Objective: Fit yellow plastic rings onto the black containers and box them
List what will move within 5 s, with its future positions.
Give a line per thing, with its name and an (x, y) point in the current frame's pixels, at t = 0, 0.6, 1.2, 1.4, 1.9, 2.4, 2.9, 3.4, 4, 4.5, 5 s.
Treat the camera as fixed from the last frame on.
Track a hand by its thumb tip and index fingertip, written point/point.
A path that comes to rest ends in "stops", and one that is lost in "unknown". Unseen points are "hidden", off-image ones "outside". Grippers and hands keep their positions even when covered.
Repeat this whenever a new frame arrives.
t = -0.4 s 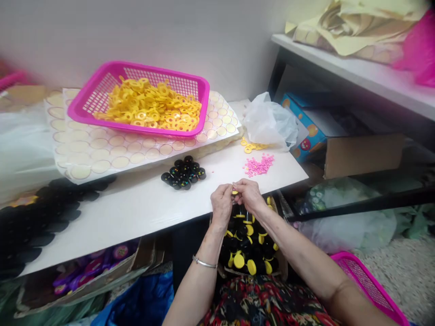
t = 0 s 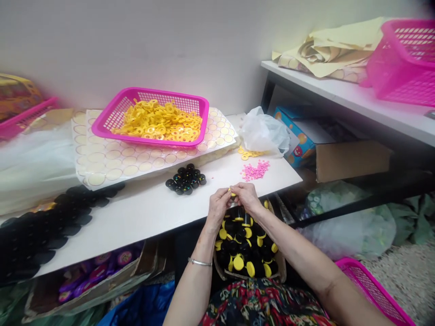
yellow plastic ring with tab: (233, 193) (233, 193) (233, 192) (236, 190) (236, 192) (236, 193) (237, 195) (235, 192) (267, 239) (293, 274) (291, 274)
small black round container: (232, 197) (233, 197) (233, 195) (235, 196) (235, 197) (235, 197) (236, 199) (234, 195) (265, 241) (273, 252) (281, 264)
left hand: (232, 192)/(234, 191) (237, 199)/(238, 193) (230, 185)/(233, 191) (234, 187)/(236, 190) (235, 187)/(237, 190) (234, 186)/(237, 192) (235, 188)/(237, 192) (240, 195)/(239, 191) (275, 255)/(275, 235) (303, 292)/(301, 281) (290, 279)/(286, 278)
right hand: (230, 187)/(231, 191) (234, 188)/(231, 189) (237, 188)/(237, 183) (241, 185)/(240, 194) (236, 187)/(236, 195) (237, 186)/(237, 197) (237, 187)/(236, 195) (237, 188)/(236, 193) (281, 234)/(263, 225) (302, 302)/(271, 253) (284, 285)/(268, 257)

